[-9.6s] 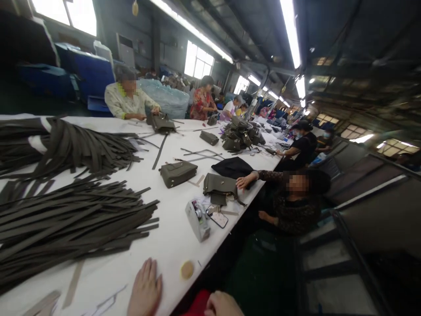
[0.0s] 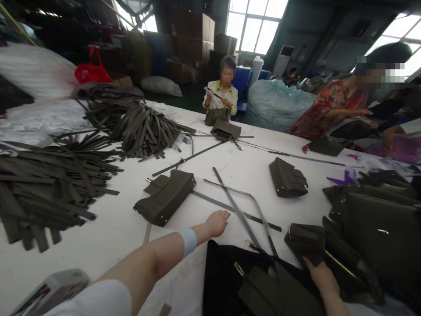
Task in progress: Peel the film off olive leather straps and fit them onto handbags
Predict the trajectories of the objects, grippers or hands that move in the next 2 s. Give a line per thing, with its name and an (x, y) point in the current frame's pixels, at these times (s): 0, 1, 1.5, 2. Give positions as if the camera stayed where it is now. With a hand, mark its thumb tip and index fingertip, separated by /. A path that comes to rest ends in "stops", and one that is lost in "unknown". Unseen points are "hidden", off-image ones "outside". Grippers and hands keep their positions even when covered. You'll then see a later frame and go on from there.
olive leather handbag: (307, 243) (309, 262) (210, 247) (120, 255)
olive straps with film: (234, 207) (110, 52) hidden (13, 176)
left hand: (226, 223)/(230, 216) (49, 58)/(77, 72) unknown
right hand: (306, 255)/(313, 262) (316, 262)/(310, 262) (231, 213)/(246, 230) (132, 240)/(145, 227)

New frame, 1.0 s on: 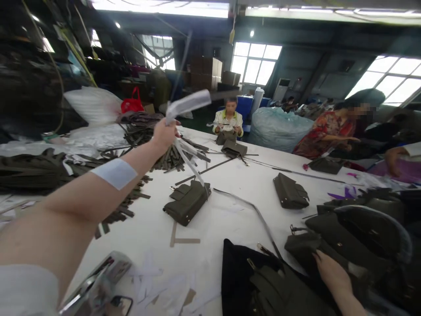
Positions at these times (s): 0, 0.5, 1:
olive leather handbag: (307, 252) (245, 210) (181, 234)
olive straps with film: (181, 110) outside (102, 177)
left hand: (163, 117)/(169, 122) outside (70, 186)/(74, 172)
right hand: (314, 255)/(310, 257) (248, 197)/(258, 208) (173, 226)/(181, 218)

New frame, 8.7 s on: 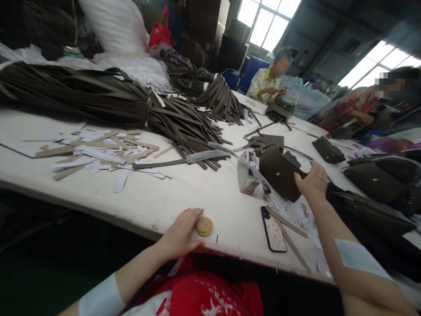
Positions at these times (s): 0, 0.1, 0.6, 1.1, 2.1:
olive leather handbag: (281, 174) (282, 174) (286, 168) (244, 156) (197, 188)
round yellow disc: (204, 226) (205, 226) (240, 226) stops
left hand: (200, 240)/(203, 213) (196, 236)/(202, 213) (230, 233)/(236, 211) (160, 201)/(164, 189) (152, 199)/(151, 186)
right hand: (295, 174)/(310, 162) (296, 173)/(311, 159) (302, 162)/(302, 164) (242, 180)/(248, 186) (268, 183)/(267, 180)

